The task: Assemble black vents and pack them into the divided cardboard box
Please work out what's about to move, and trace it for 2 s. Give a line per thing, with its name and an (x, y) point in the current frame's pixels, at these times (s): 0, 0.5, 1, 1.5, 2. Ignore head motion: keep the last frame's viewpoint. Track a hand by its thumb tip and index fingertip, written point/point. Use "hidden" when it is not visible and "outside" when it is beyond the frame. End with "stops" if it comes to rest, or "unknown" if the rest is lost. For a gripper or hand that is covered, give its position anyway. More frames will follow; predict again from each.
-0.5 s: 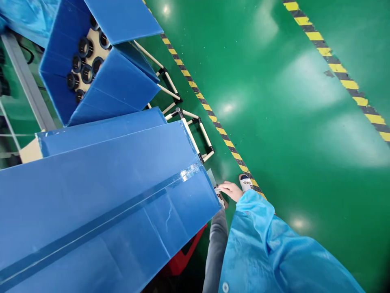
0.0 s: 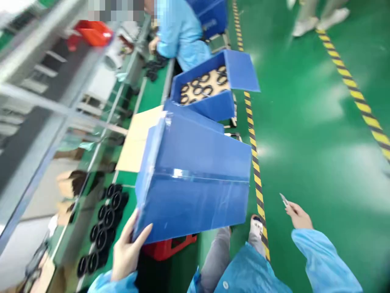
blue corrugated plastic box with taped seam: (195, 179) (145, 205) (135, 214) (136, 213) (139, 205)
small metal cutter: (285, 201) (143, 192) (123, 204) (127, 190) (139, 152)
left hand: (151, 227)/(140, 212) (163, 238)/(148, 223) (166, 243)/(149, 226) (160, 245)/(146, 228) (158, 242)/(143, 229)
right hand: (284, 199)/(284, 202) (143, 216)/(147, 221) (131, 232)/(139, 235) (138, 217)/(146, 217) (152, 170)/(158, 175)

